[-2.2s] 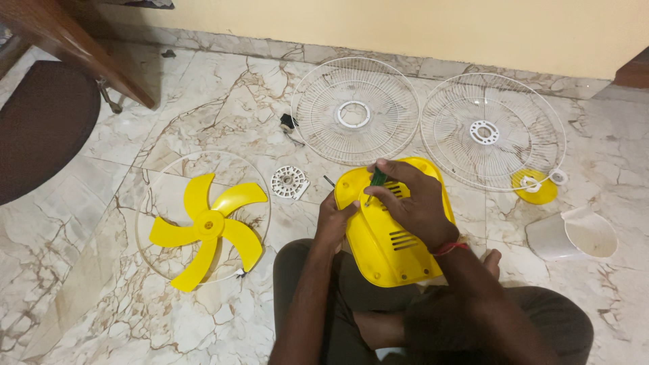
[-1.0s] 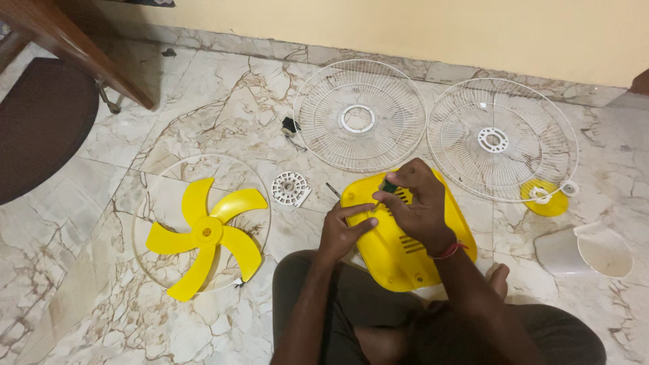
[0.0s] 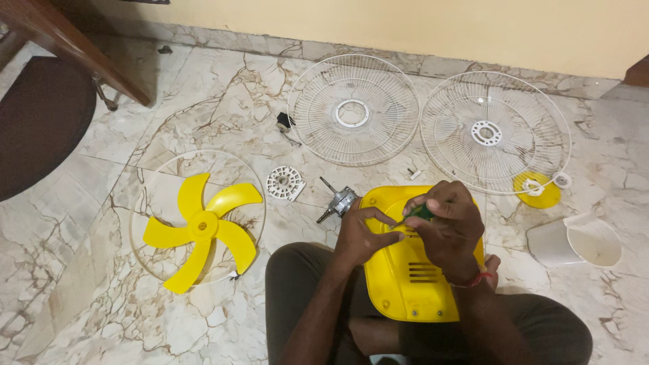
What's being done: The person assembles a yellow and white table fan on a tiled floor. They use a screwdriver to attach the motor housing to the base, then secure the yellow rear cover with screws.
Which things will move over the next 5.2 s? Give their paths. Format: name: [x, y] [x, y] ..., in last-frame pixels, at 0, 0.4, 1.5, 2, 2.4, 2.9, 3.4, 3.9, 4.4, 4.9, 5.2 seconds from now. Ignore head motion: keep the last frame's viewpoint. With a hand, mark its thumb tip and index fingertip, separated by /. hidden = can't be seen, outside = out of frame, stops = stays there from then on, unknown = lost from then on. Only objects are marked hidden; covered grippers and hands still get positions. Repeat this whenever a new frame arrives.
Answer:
green-handled screwdriver: [415, 214] [408, 216] [416, 207] [411, 220] [433, 225] [445, 232] [452, 217] [453, 211] [460, 208] [449, 215] [454, 213]
yellow plastic fan base: [421, 253] [422, 253] [424, 253] [428, 260] [432, 261] [442, 274] [441, 265] [440, 261] [443, 262] stops
left hand: [402, 237]/[392, 226] [402, 238]/[392, 225] [403, 240]/[391, 222] [410, 245]/[400, 226] [412, 247]/[412, 221] [386, 263]/[420, 224] [403, 246]/[425, 221] [422, 245]/[425, 219] stops
right hand: [404, 220]/[428, 201] [419, 216]/[422, 199] [398, 209]/[420, 193] [419, 217]/[421, 202] [414, 224]/[441, 212] [429, 234]/[451, 220] [447, 214]/[475, 196] [467, 208]/[492, 190] [448, 210]/[493, 187] [456, 215]/[482, 199] [453, 215]/[495, 203]

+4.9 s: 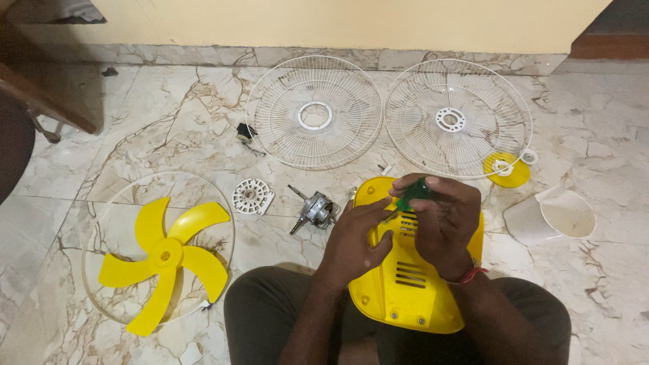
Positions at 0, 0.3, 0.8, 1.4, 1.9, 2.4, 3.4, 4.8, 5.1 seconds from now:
green-handled screwdriver: [407, 202] [410, 199] [409, 200] [406, 193] [396, 200] [397, 199] [393, 194] [396, 180] [395, 178]
left hand: [391, 238]/[391, 210] [391, 236]/[391, 210] [391, 238]/[392, 213] [386, 227]/[387, 210] [383, 223]/[384, 211] [383, 223]/[383, 212] [383, 230]/[380, 210] [378, 218]/[377, 206] [378, 220]/[376, 198]
right hand: [415, 201]/[437, 180] [411, 202]/[448, 183] [426, 199]/[441, 181] [396, 197]/[427, 177] [405, 201]/[419, 178] [408, 199]/[418, 179] [411, 197]/[414, 167] [389, 181]/[414, 152] [405, 174]/[420, 140]

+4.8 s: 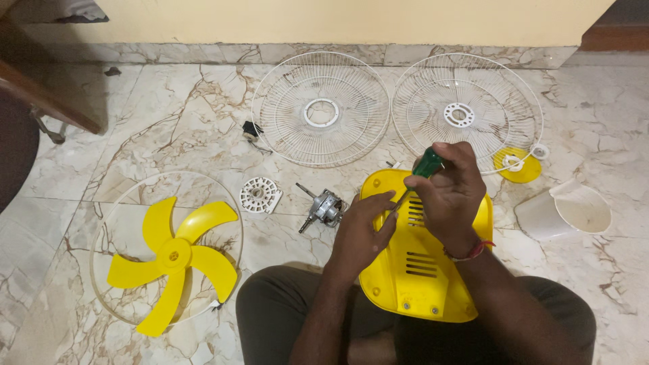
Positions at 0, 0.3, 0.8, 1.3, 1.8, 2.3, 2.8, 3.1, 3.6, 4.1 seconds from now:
green-handled screwdriver: [417, 177] [415, 175] [412, 181] [416, 188] [417, 191] [403, 188] [407, 182] [417, 182] [422, 182] [451, 181]
right hand: [409, 178]/[437, 149] [426, 172]/[442, 137] [416, 181]/[434, 144] [405, 193]/[432, 161] [397, 201]/[441, 168] [395, 200]/[423, 173] [405, 190]/[422, 172] [419, 188]/[412, 180] [412, 187]/[420, 160] [459, 181]/[469, 150]

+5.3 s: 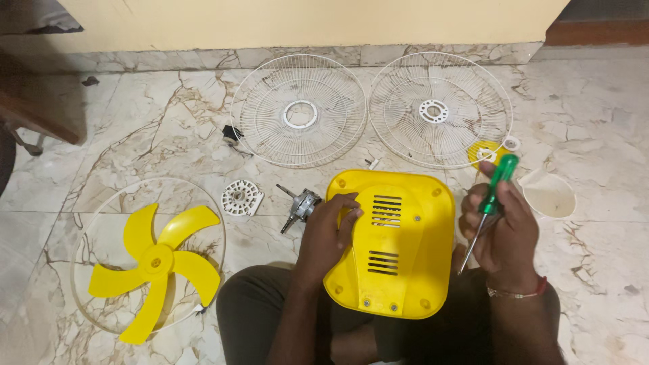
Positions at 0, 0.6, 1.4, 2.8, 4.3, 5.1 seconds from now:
green-handled screwdriver: [488, 206] [475, 210] [479, 205] [441, 191] [434, 194] [434, 203]
yellow plastic fan base: [388, 242] [395, 210] [378, 238] [380, 243] [375, 243] [387, 246]
left hand: [359, 212]/[355, 204] [436, 268]/[431, 250] [423, 258]/[398, 208] [403, 243]/[385, 203] [397, 241]/[380, 201] [408, 246]/[394, 207]
right hand: [509, 184]/[484, 171] [498, 184]/[479, 178] [511, 188]/[491, 178] [445, 190]/[478, 149] [435, 198]/[466, 159] [426, 218]/[447, 184]

